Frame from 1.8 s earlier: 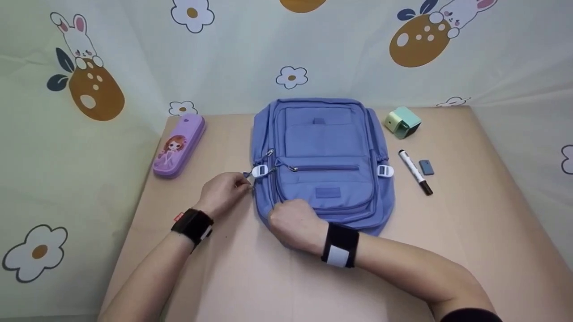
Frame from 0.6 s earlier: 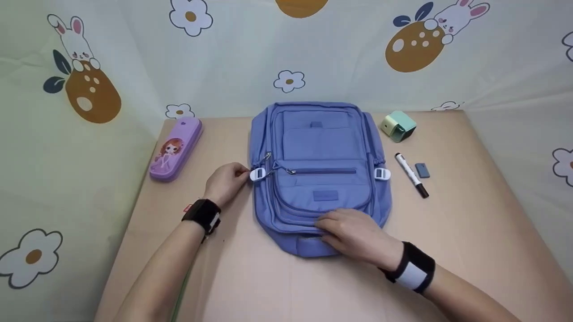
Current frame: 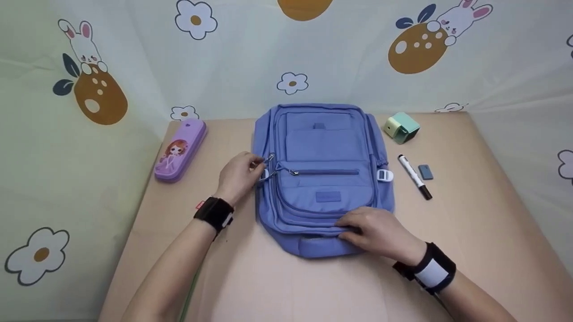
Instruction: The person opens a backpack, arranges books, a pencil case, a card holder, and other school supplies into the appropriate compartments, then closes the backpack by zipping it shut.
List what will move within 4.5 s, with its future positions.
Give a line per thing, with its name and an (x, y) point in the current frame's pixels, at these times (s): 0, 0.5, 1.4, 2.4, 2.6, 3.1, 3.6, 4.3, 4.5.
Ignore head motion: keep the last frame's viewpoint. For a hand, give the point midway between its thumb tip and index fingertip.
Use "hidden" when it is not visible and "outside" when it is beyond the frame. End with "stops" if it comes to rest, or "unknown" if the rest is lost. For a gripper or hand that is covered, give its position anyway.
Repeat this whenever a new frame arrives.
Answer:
left hand: (260, 166) (266, 163) (265, 159) (263, 175) (264, 175) (264, 174) (264, 175) (263, 196) (265, 200)
right hand: (335, 233) (329, 221) (284, 176) (283, 176) unknown

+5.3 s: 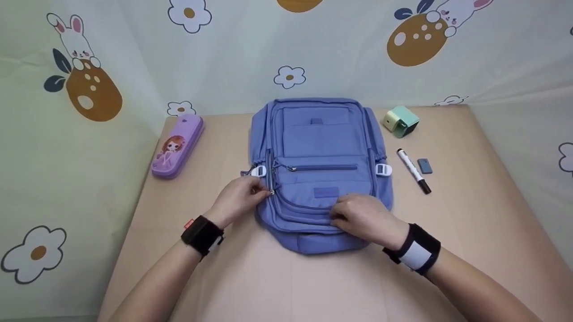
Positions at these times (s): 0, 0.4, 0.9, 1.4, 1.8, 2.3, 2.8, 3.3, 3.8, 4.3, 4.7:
left hand: (265, 197) (263, 200) (271, 220) (276, 224) (276, 224) (277, 225) (307, 227) (292, 221) (277, 216) stops
right hand: (328, 222) (329, 218) (330, 214) (333, 218) (356, 216) (355, 217) (354, 216) (354, 217) (354, 217) (353, 217) (318, 217)

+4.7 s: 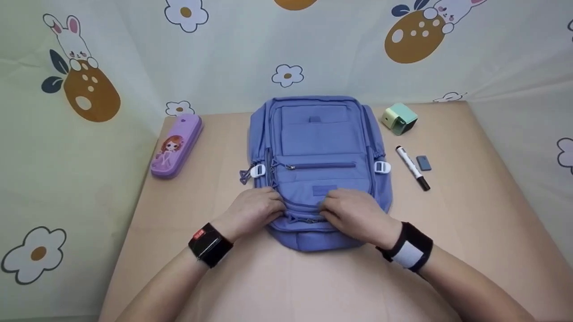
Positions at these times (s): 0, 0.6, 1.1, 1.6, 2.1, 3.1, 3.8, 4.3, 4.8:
left hand: (280, 215) (280, 215) (280, 215) (280, 215) (280, 216) (320, 223) (318, 220) (334, 219) (341, 217)
right hand: (317, 215) (289, 226) (308, 226) (337, 219) (364, 215) (362, 220) (381, 201) (381, 198) (380, 194)

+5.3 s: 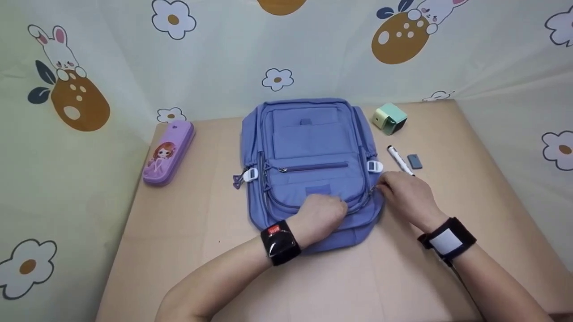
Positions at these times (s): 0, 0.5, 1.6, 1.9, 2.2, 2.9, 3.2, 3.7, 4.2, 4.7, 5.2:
left hand: (334, 216) (334, 217) (332, 218) (333, 218) (333, 217) (355, 212) (349, 215) (347, 217) (347, 218) (345, 218) (318, 222)
right hand: (374, 188) (369, 174) (374, 184) (372, 180) (373, 180) (373, 183) (374, 188) (375, 180) (368, 153) (365, 151) (364, 183)

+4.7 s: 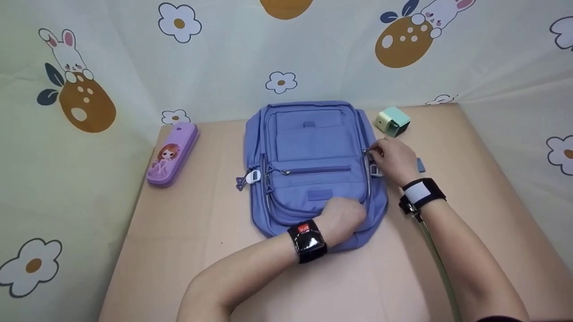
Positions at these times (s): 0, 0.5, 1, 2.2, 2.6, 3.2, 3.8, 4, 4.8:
mint green pencil sharpener: (393, 122) (393, 122) (393, 122) (393, 122) (393, 122) (393, 122) (389, 119) (389, 120) (406, 139)
left hand: (348, 221) (320, 225) (305, 223) (273, 149) (272, 150) (271, 155) stops
right hand: (368, 154) (367, 186) (359, 215) (372, 143) (376, 140) (404, 127) (392, 125) (393, 124) (413, 144)

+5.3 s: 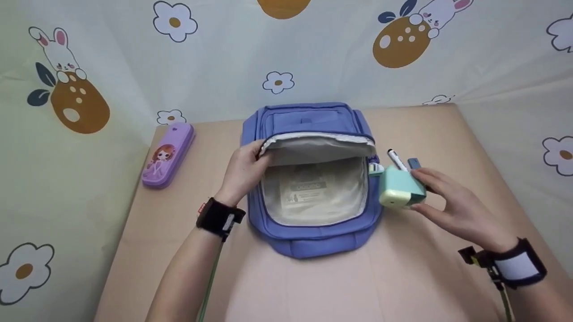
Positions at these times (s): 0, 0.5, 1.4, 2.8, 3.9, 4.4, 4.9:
mint green pencil sharpener: (400, 188) (349, 180) stops
purple cartoon pencil case: (167, 155) (167, 155) (167, 155) (167, 155) (168, 154) (170, 153) (182, 147)
left hand: (268, 153) (269, 152) (268, 155) (272, 159) (166, 159) (162, 167) (172, 162)
right hand: (407, 191) (354, 181) (354, 182) (344, 149) stops

